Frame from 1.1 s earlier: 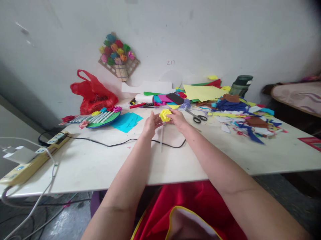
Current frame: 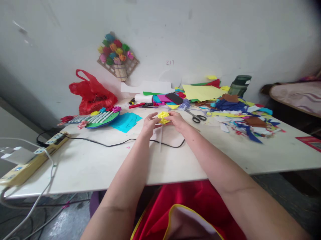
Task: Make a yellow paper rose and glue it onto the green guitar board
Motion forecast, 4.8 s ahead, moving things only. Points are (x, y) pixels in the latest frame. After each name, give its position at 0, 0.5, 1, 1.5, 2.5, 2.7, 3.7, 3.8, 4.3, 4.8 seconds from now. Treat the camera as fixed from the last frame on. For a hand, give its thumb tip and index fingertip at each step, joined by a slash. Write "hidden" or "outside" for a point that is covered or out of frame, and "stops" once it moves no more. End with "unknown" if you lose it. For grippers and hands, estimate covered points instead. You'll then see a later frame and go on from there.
yellow paper rose: (163, 117) (163, 118) (162, 118) (160, 118) (156, 120) (156, 118) (159, 115) stops
green guitar board with paper roses: (98, 119) (98, 119) (98, 119) (98, 119) (96, 117) (100, 99) (141, 96) (142, 96) (144, 97) (143, 99)
left hand: (161, 119)/(158, 113) (161, 119)/(158, 113) (159, 116)/(158, 114) (132, 113)/(134, 113) (109, 119)/(103, 116) (117, 112)/(109, 108) (144, 116)/(142, 111) (144, 116)/(142, 111) (146, 116)/(144, 112) (150, 120)/(147, 114)
right hand: (164, 118)/(164, 115) (165, 115)/(163, 113) (163, 119)/(162, 116) (161, 119)/(161, 115) (158, 122)/(158, 118) (159, 120)/(158, 115) (161, 116)/(166, 111) stops

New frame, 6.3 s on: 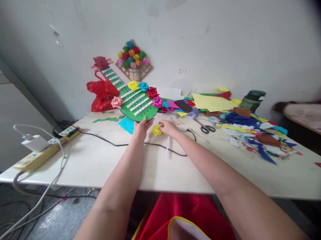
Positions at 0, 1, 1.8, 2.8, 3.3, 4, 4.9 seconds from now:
green guitar board with paper roses: (133, 99) (140, 103) (143, 104) (146, 104) stops
white hot glue gun: (170, 138) (175, 125) (181, 118) stops
left hand: (147, 116)/(143, 113) (150, 119)/(147, 116) (151, 120)/(146, 118) (153, 120)/(148, 116) stops
right hand: (159, 128)/(158, 124) (179, 128)/(179, 125) (176, 126)/(179, 126) (173, 124)/(176, 125) stops

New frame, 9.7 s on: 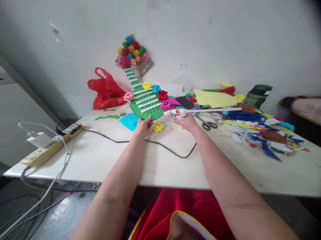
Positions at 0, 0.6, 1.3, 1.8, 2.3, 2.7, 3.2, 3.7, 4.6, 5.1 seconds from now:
yellow paper rose: (158, 127) (158, 127) (158, 127) (158, 127) (158, 127) (158, 127) (158, 127) (158, 127) (161, 129) (162, 122)
green guitar board with paper roses: (144, 99) (146, 99) (146, 99) (144, 99) (140, 99) (140, 99) (139, 99) (137, 100) (136, 100) (140, 99)
white hot glue gun: (178, 113) (177, 113) (177, 113) (177, 113) (180, 116) (177, 122) (174, 132) stops
right hand: (172, 120)/(175, 120) (171, 120)/(175, 118) (172, 119)/(176, 118) (172, 120)/(176, 119) (177, 121)/(180, 118) (180, 125)/(181, 123) (177, 120)/(179, 119) (161, 122)/(160, 119) (163, 126)/(159, 125) (166, 122)/(165, 116)

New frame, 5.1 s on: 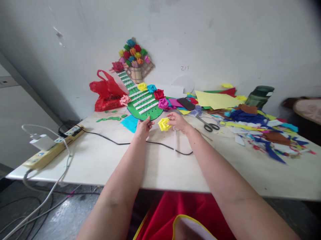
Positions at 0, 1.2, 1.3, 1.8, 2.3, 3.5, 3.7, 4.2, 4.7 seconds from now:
yellow paper rose: (164, 124) (164, 116) (164, 115) (164, 115) (165, 116) stops
green guitar board with paper roses: (141, 101) (147, 100) (147, 100) (147, 100) (148, 100) stops
left hand: (152, 116)/(147, 114) (156, 118)/(151, 116) (156, 118)/(151, 116) (156, 118)/(151, 116) stops
right hand: (168, 123)/(167, 117) (166, 117)/(171, 113) (166, 117)/(171, 113) (167, 116)/(171, 112) (167, 117)/(171, 112) (165, 115)/(174, 111) (166, 116)/(175, 109) (168, 117)/(179, 108) (168, 116)/(176, 107)

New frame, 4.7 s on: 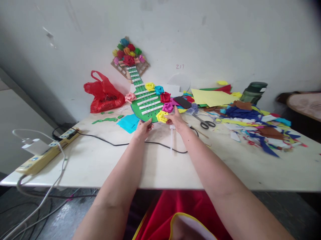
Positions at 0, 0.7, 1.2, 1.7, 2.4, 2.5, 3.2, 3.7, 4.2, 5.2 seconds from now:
right hand: (164, 116)/(172, 106) (163, 116)/(166, 118) (164, 116)/(166, 117) (165, 116)/(165, 116) (164, 116)/(164, 116) (163, 116)/(164, 116) (164, 117)/(166, 117) (164, 116)/(166, 116) stops

